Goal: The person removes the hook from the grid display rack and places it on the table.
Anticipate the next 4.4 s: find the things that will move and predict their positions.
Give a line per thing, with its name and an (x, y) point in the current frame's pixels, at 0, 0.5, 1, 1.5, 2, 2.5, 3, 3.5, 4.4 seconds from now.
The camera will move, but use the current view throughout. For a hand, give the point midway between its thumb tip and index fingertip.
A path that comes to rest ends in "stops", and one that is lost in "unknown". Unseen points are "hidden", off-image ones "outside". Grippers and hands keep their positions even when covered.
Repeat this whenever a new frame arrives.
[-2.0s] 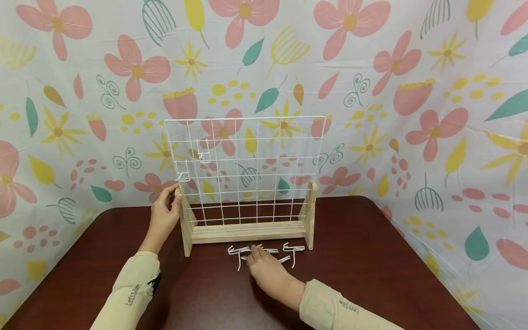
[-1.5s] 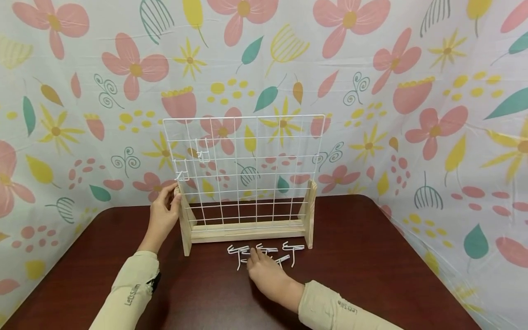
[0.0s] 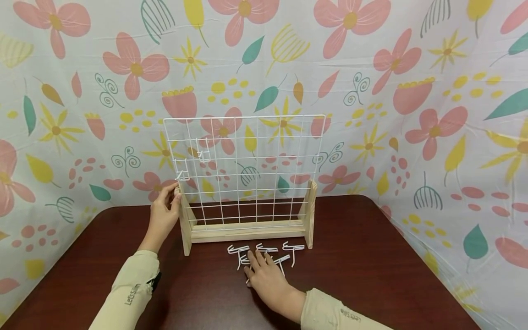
right hand: (255, 276) (252, 268) (246, 248) (244, 225) (236, 198) (224, 179) (213, 164) (208, 157) (205, 155)

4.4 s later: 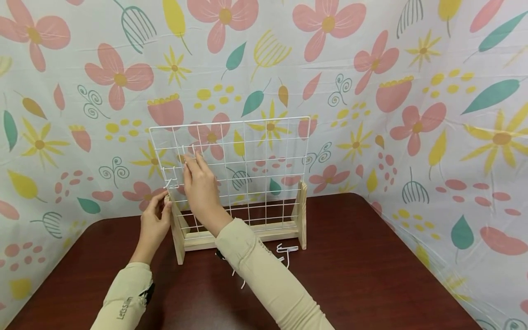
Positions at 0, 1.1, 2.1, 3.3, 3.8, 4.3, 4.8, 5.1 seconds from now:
white metal display hook: (189, 154) (187, 152) (200, 158) (210, 173) (211, 186) (211, 201) (209, 215) (206, 228)
right hand: (192, 160) (190, 160) (204, 168) (217, 183) (220, 199) (220, 214) (219, 229) (219, 242)

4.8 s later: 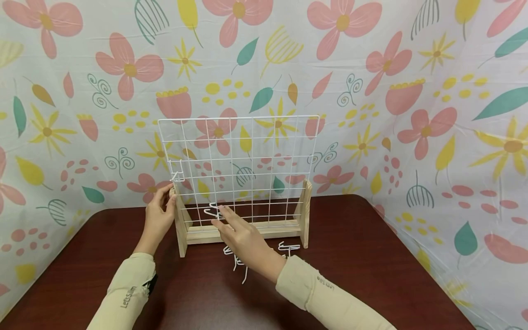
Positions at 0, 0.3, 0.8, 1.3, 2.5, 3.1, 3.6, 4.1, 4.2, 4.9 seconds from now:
white metal display hook: (214, 211) (211, 223) (208, 239) (209, 249) (214, 263) stops
right hand: (224, 225) (223, 237) (219, 253) (217, 262) (225, 276) (222, 280) (220, 281) (217, 278) (217, 276) (217, 246)

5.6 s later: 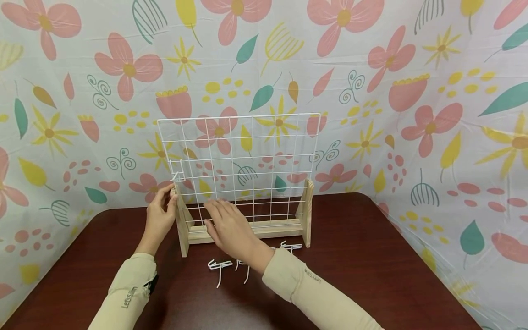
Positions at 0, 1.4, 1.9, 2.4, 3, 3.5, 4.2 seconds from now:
right hand: (214, 212) (185, 182) (182, 179) (182, 178) stops

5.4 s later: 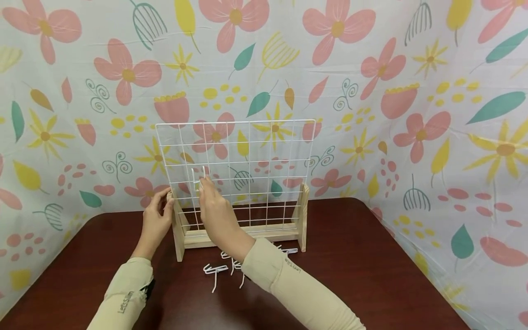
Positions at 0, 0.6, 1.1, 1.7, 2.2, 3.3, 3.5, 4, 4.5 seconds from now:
white metal display hook: (199, 180) (216, 184) (233, 192) (249, 206) (254, 220) (253, 255) (250, 268) (252, 275) (252, 277)
right hand: (209, 186) (228, 190) (244, 197) (261, 212) (268, 227) (270, 268) (271, 273) (271, 280) (267, 284)

